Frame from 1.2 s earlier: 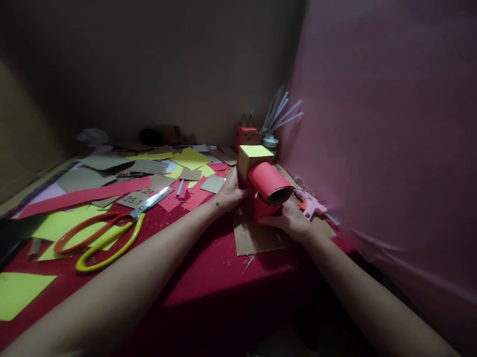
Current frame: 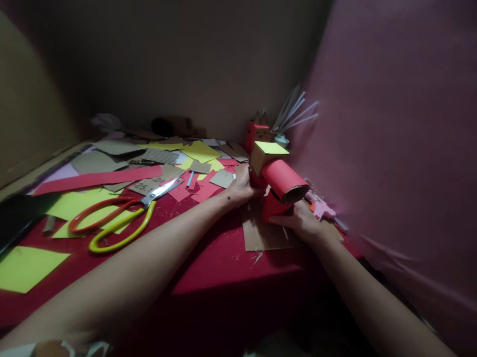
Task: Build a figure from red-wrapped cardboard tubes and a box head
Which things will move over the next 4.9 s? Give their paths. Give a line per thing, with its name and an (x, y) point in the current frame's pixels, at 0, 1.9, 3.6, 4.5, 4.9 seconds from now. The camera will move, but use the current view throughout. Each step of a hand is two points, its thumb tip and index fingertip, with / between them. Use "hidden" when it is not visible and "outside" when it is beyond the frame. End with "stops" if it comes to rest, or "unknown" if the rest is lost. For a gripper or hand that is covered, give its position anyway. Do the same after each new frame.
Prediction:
red tube figure with yellow-topped box head: (277, 179) (242, 189) (237, 183) (247, 184) (256, 190)
left hand: (269, 193)/(266, 167) (238, 207)/(222, 187) (233, 211)/(223, 200) (252, 199)/(266, 143) (267, 211)/(279, 172)
right hand: (268, 217)/(268, 191) (257, 227)/(247, 197) (255, 221)/(251, 193) (255, 222)/(252, 196) (262, 216)/(262, 193)

